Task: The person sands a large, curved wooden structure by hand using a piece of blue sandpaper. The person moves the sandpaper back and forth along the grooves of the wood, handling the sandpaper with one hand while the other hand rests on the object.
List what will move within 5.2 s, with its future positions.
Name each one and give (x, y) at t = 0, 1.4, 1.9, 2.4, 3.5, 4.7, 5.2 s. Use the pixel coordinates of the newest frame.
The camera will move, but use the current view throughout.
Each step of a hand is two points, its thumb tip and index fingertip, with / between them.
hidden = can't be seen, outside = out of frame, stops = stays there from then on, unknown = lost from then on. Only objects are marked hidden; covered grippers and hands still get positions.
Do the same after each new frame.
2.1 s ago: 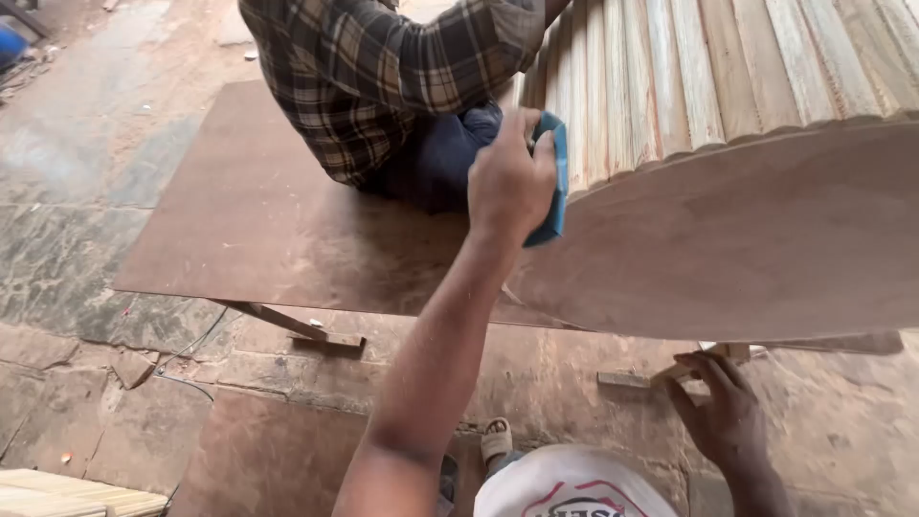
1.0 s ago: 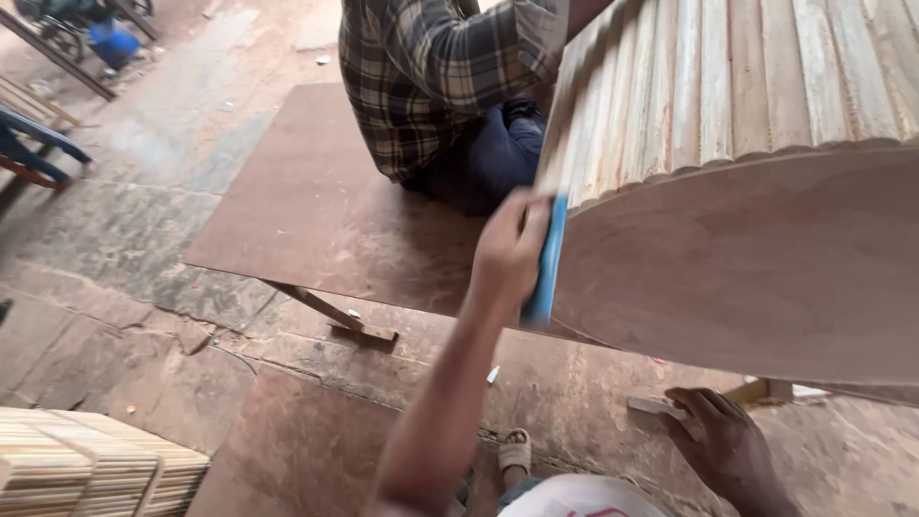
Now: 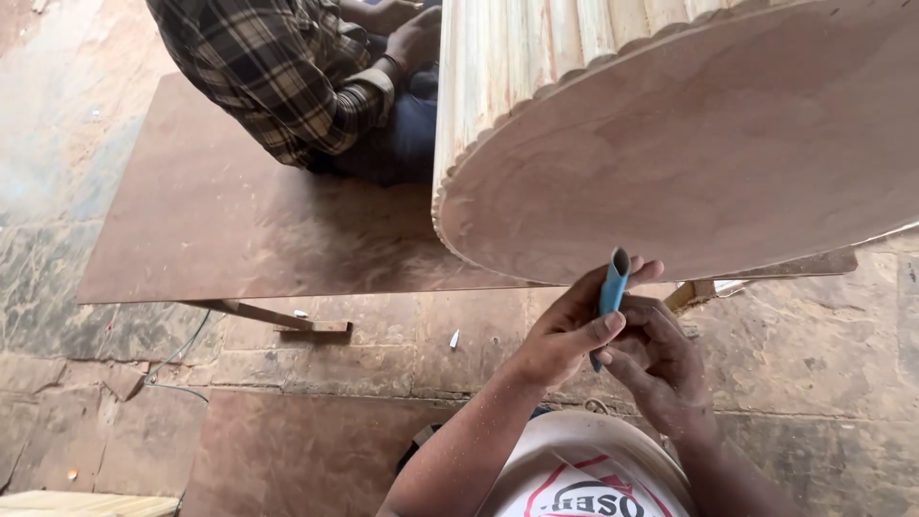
blue sandpaper disc: (612, 294) (551, 380) (548, 367) (546, 361) (542, 367) (534, 331) (534, 315)
left hand: (616, 315)/(633, 256) (540, 363)/(539, 359) (527, 369)/(532, 353) (533, 374)/(535, 361) (526, 375)/(529, 368) (519, 338)/(522, 319) (520, 315)/(520, 308)
right hand: (608, 357)/(613, 318) (576, 384)/(574, 379) (563, 378)/(574, 366) (555, 367)/(565, 355) (551, 375)/(565, 354) (542, 352)/(544, 331) (552, 339)/(556, 318)

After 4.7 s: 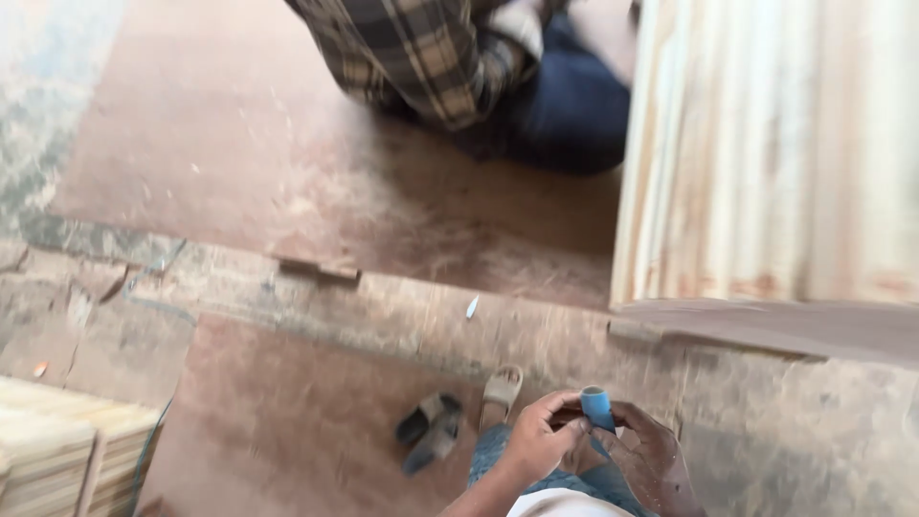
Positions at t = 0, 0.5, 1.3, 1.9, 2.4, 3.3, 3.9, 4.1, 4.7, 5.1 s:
blue sandpaper disc: (599, 415) (610, 405) (612, 392) (580, 429) (557, 439) outside (570, 490) (554, 481) (528, 452) (488, 429)
left hand: (587, 428)/(591, 402) (608, 420)/(608, 409) (592, 387)/(602, 373) (558, 420)/(575, 389) (540, 451)/(539, 409) outside/(552, 515) outside/(531, 456) (539, 485)/(544, 447) (504, 459)/(524, 440) (469, 449)/(492, 430)
right hand: (600, 437)/(603, 410) (614, 426)/(623, 400) (618, 425)/(623, 391) (609, 423)/(602, 410) (565, 463)/(570, 444) outside (621, 516)/(617, 498) (596, 510)/(591, 494) (569, 491)/(558, 486) (503, 497)/(487, 460)

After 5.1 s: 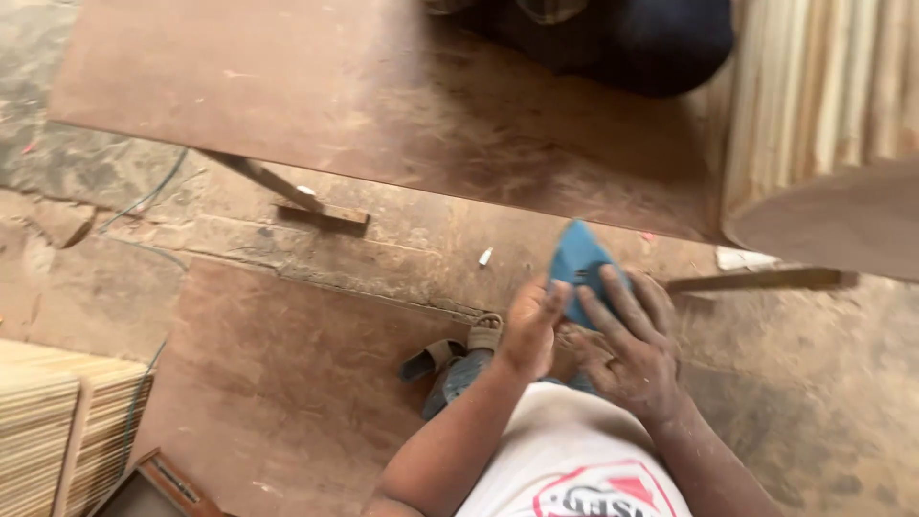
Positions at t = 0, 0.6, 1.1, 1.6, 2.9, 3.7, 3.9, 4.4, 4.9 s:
blue sandpaper disc: (584, 273) (612, 303) (621, 305) (614, 313) (633, 356) (625, 335) (610, 326) (608, 333) (603, 326)
left hand: (568, 286)/(585, 277) (614, 303)/(612, 277) (610, 317)/(612, 284) (613, 329)/(617, 292) (613, 366)/(629, 344) (622, 359)/(615, 313) (598, 338)/(605, 314) (582, 335)/(593, 317) (607, 345)/(565, 288)
right hand: (587, 336)/(584, 297) (611, 343)/(648, 299) (658, 307)/(658, 288) (654, 326)/(651, 304) (657, 376)/(695, 358) (620, 367)/(625, 339) (629, 359)/(623, 340) (623, 361)/(644, 339) (634, 354)/(641, 326)

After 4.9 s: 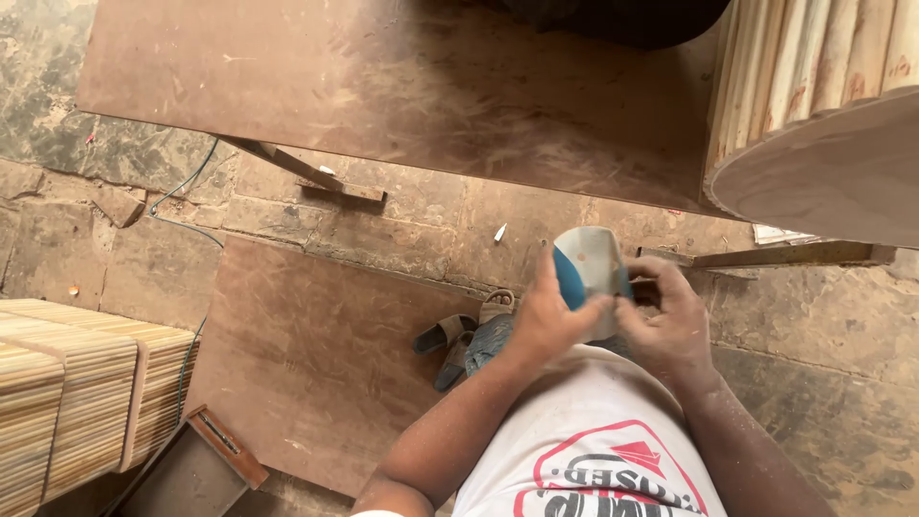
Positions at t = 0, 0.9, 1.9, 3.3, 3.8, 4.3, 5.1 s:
blue sandpaper disc: (590, 276) (611, 322) (602, 323) (608, 302) (614, 275) (601, 312) (598, 334)
left hand: (597, 295)/(549, 242) (549, 316)/(584, 312) (591, 329)/(595, 315) (594, 305)/(600, 296) (596, 295)/(603, 272) (573, 299)/(583, 253) (580, 303)/(581, 293)
right hand: (626, 300)/(630, 269) (657, 333)/(644, 316) (627, 338)/(623, 316) (635, 301)/(631, 289) (641, 297)/(642, 272) (633, 314)/(616, 292) (614, 318)/(609, 305)

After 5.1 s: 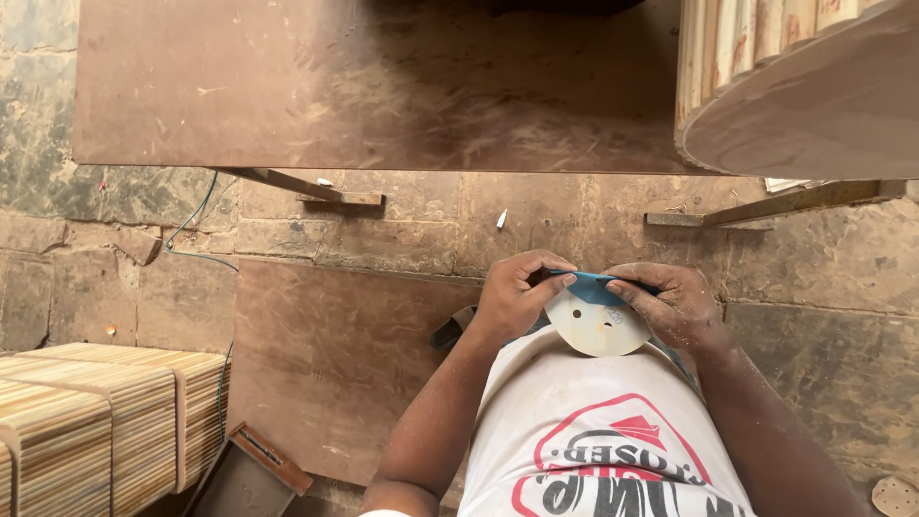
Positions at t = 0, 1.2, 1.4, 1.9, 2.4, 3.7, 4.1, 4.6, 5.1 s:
blue sandpaper disc: (597, 309) (607, 236) (603, 233) (611, 240) (582, 230) (623, 278) (636, 276) (636, 301) (690, 277)
left hand: (573, 280)/(574, 270) (603, 240)/(602, 225) (602, 239)/(600, 226) (599, 251)/(604, 240) (597, 234)/(597, 219) (607, 214)/(610, 238) (614, 222)/(627, 222) (627, 228)/(641, 244) (697, 246)/(685, 255)
right hand: (614, 290)/(608, 277) (633, 242)/(633, 227) (625, 255)/(620, 234) (631, 254)/(628, 229) (613, 259)/(608, 224) (634, 263)/(618, 272) (646, 251)/(624, 277) (644, 276)/(618, 296) (703, 264)/(687, 255)

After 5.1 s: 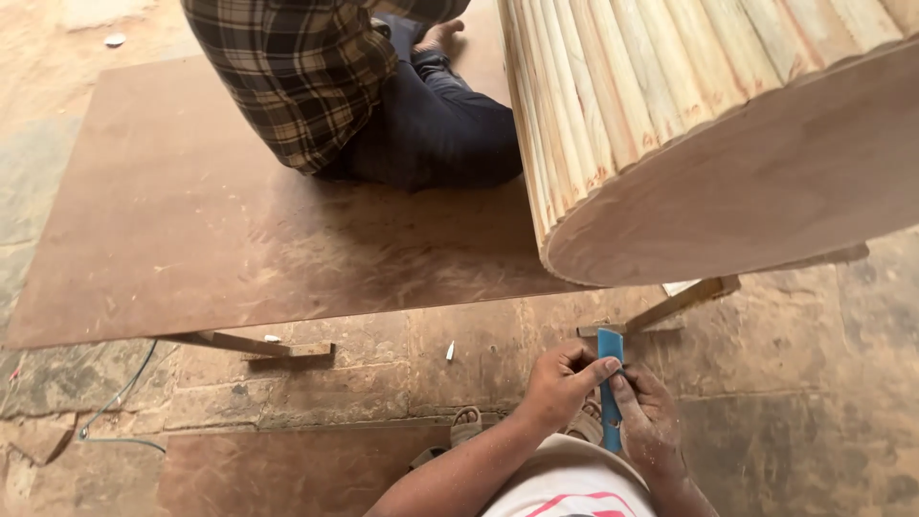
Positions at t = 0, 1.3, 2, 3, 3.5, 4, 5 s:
blue sandpaper disc: (612, 388) (733, 33) (689, 58) hidden hidden hidden (682, 117)
left hand: (610, 361)/(604, 370) (400, 276)/(385, 250) (371, 261)/(366, 243) (401, 250)/(400, 236) (401, 295)/(399, 284) (499, 142)/(499, 171) (548, 211)/(553, 215)
right hand: (619, 376)/(605, 371) (731, 63)/(764, 86) (693, 88)/(716, 84) unknown

